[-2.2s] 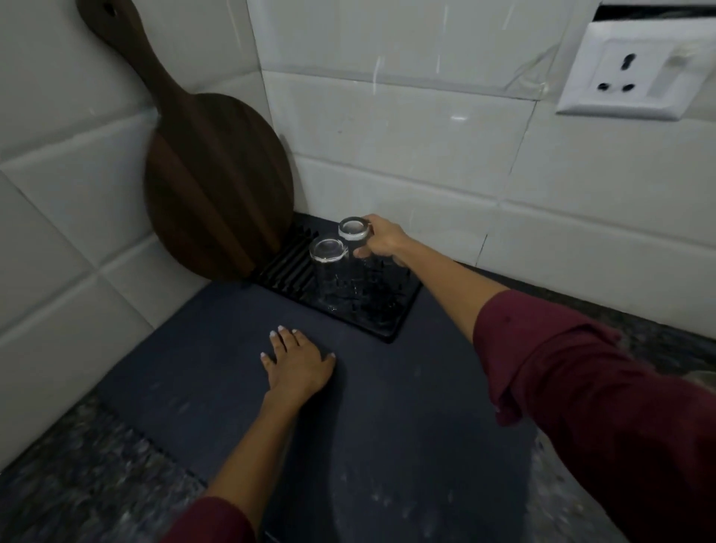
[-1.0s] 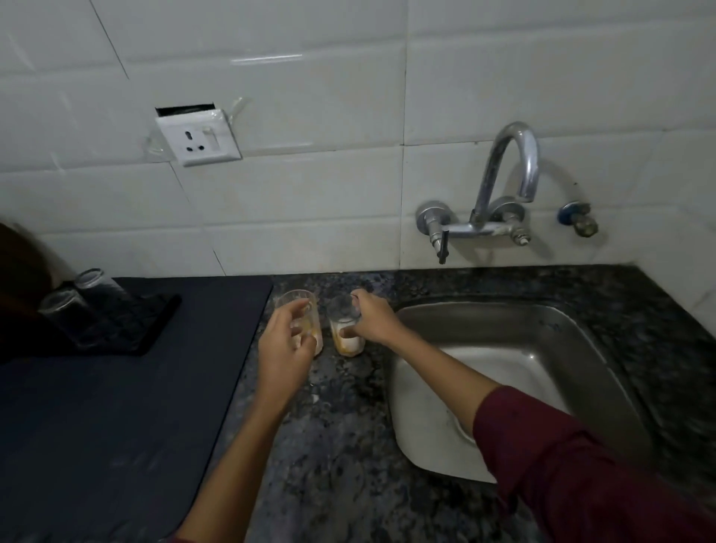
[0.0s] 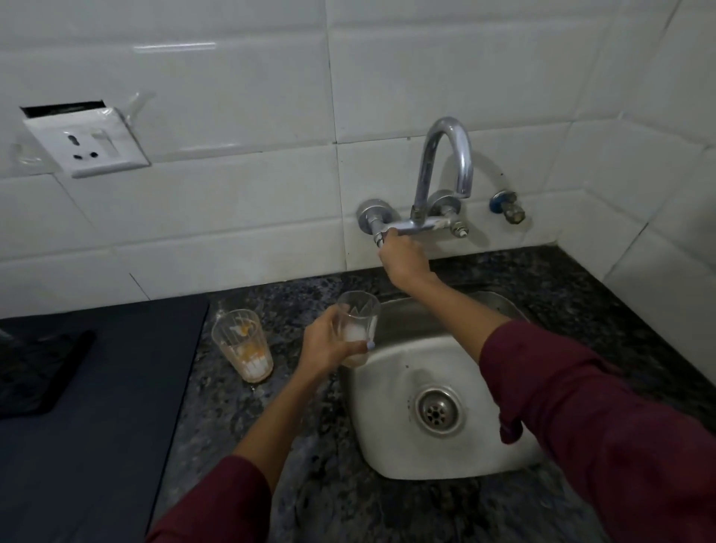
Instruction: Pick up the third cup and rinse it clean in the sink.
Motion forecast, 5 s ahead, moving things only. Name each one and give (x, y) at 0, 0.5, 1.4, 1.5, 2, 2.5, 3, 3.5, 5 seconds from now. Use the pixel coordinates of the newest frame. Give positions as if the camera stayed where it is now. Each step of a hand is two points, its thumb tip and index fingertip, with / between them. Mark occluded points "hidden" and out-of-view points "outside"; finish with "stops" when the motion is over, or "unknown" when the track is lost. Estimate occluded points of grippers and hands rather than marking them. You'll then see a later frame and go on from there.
clear glass tumbler: (356, 328) (402, 336) (427, 311) (430, 312) (431, 315) (419, 317) (423, 325) (424, 327) (443, 336)
left hand: (375, 343)/(351, 313) (418, 353)/(405, 317) (406, 290)/(408, 291) (412, 289)/(416, 297) (418, 290)/(417, 294) (406, 290)/(407, 302) (409, 303)/(413, 312) (410, 303)/(418, 314) (465, 354)/(435, 313)
right hand: (392, 244)/(394, 237) (408, 326)/(411, 329) (422, 312)/(413, 304) (429, 340)/(415, 322) (445, 339)/(431, 314) (440, 336)/(424, 315) (447, 338)/(429, 328) (438, 348)/(416, 334) (450, 321)/(442, 329)

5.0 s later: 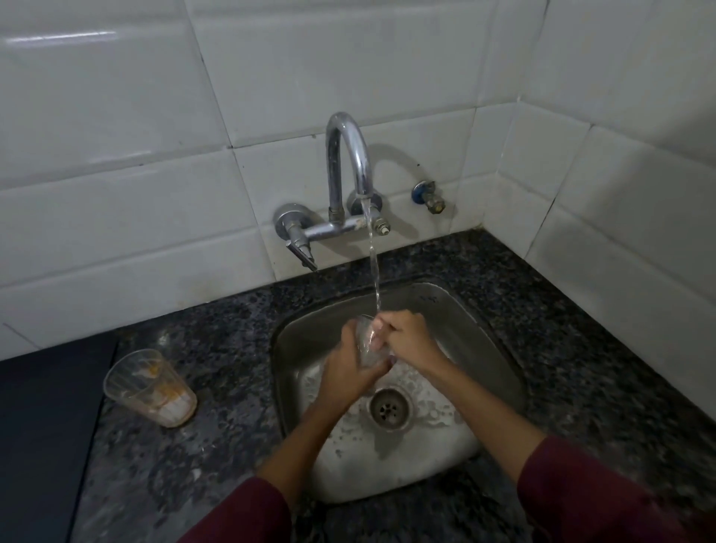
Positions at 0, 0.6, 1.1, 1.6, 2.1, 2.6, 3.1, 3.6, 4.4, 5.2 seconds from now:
clear glass tumbler: (373, 341) (369, 333) (367, 335) (367, 342) (375, 330) (372, 338) (374, 397) (367, 356) (370, 332) (382, 338)
left hand: (396, 357)/(363, 318) (395, 347)/(368, 314) (390, 341)/(378, 318) (390, 346)/(385, 325) (402, 342)/(369, 307) (396, 346)/(372, 316) (398, 384)/(379, 368) (350, 330)/(359, 333) (332, 280)/(340, 298) (354, 283)/(366, 308)
right hand: (378, 325)/(370, 336) (381, 320)/(370, 328) (381, 301)/(374, 318) (386, 301)/(379, 318) (385, 310)/(374, 319) (383, 306)/(373, 320) (377, 354)/(371, 355) (364, 355)/(370, 324) (358, 368)/(359, 306) (375, 349)/(367, 309)

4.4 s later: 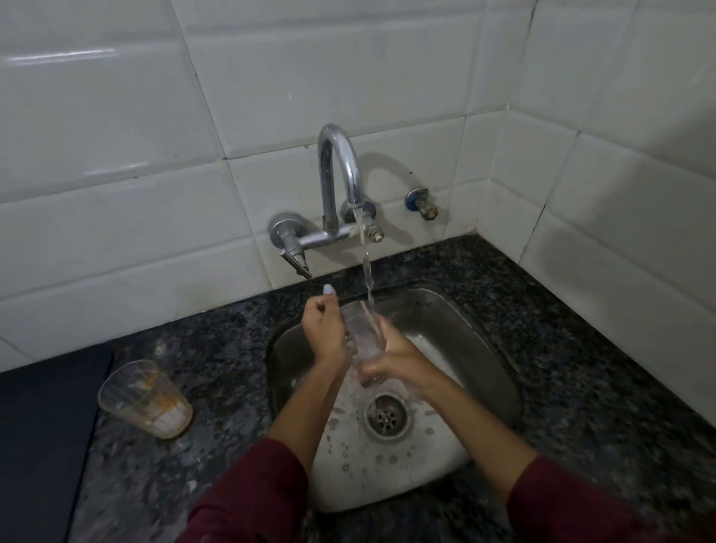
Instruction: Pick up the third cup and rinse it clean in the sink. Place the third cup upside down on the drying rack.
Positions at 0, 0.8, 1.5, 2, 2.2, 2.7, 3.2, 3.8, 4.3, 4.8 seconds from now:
clear glass tumbler: (365, 339) (377, 345) (371, 350) (403, 339) (403, 333) (397, 359) (352, 365) outside outside outside
left hand: (327, 288)/(335, 306) (348, 291)/(360, 316) (392, 361)/(363, 328) (316, 280)/(278, 281) (299, 251)/(283, 257) (355, 362)/(345, 328) (367, 399)/(343, 360) outside outside outside
right hand: (353, 376)/(353, 313) (369, 356)/(362, 316) (364, 390)/(363, 346) (415, 362)/(406, 314) (412, 349)/(413, 303) (399, 377)/(384, 316) (330, 387)/(350, 335) outside outside outside

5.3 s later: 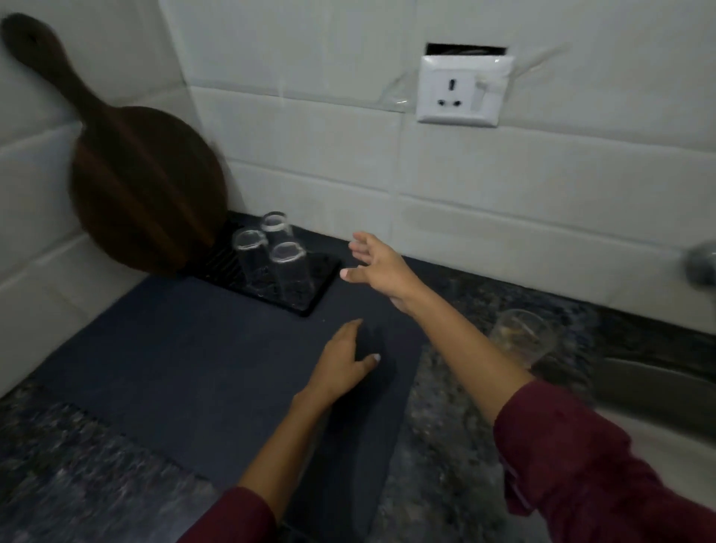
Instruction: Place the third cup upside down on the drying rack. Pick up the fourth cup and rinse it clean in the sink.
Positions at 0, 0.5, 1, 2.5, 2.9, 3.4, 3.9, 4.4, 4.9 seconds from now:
ribbed glass tumbler: (519, 340) (517, 350) (712, 434) outside outside outside outside outside outside
left hand: (379, 353)/(360, 316) (548, 381)/(504, 339) outside/(687, 418) outside outside outside outside outside outside
right hand: (341, 277)/(355, 237) (642, 352)/(640, 320) outside outside outside outside outside outside outside

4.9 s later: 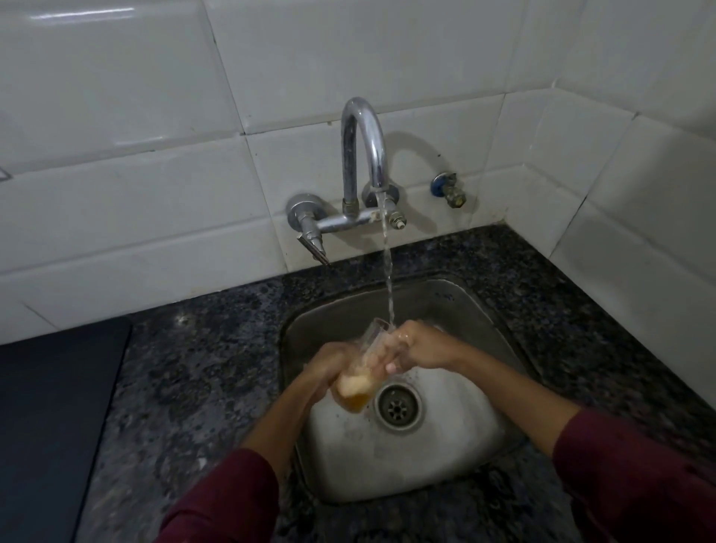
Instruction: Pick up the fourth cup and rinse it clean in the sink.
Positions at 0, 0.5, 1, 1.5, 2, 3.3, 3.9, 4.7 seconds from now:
ribbed glass tumbler: (365, 367) (369, 404) (374, 367) (383, 353) (386, 336) (383, 342) (378, 345) (382, 392)
left hand: (361, 348)/(370, 357) (369, 365)/(391, 389) (386, 362)/(401, 363) (405, 368)/(383, 328) (408, 356)/(375, 313) (409, 361)/(368, 311) (403, 361)/(365, 318) (381, 358)/(402, 390)
right hand: (387, 371)/(369, 363) (380, 375)/(377, 370) (399, 318)/(386, 332) (393, 319)/(385, 332) (395, 314)/(385, 330) (393, 329)/(378, 334) (390, 325)/(378, 336) (398, 360)/(389, 358)

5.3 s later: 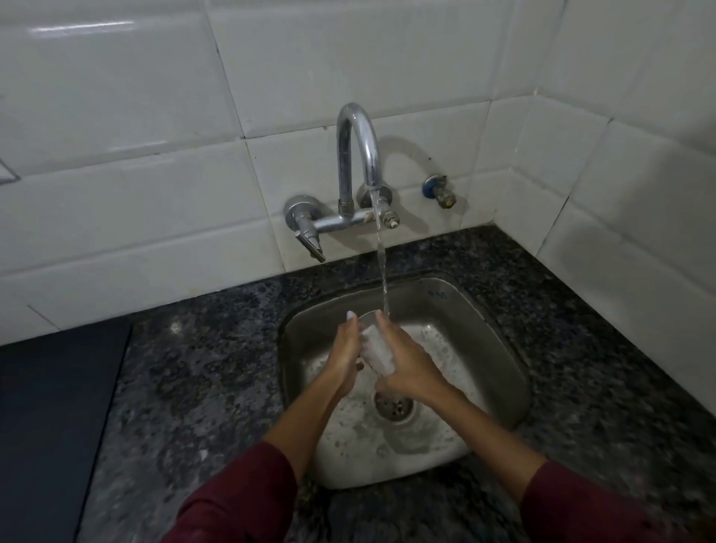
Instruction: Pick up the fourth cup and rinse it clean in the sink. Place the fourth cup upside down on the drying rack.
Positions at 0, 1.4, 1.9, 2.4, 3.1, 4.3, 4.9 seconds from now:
ribbed glass tumbler: (377, 347) (382, 327) (385, 342) (377, 330) (408, 331) (421, 360) (294, 342)
left hand: (351, 310)/(366, 325) (356, 279)/(360, 297) (398, 304)/(372, 303) (398, 349)/(357, 297) (322, 242)/(304, 242) (335, 317)/(318, 293) (314, 387)/(295, 348)
right hand: (372, 385)/(377, 307) (376, 333)/(367, 298) (367, 354)/(373, 323) (372, 362)/(380, 320) (422, 360)/(413, 314) (411, 373)/(395, 316) (272, 369)/(288, 324)

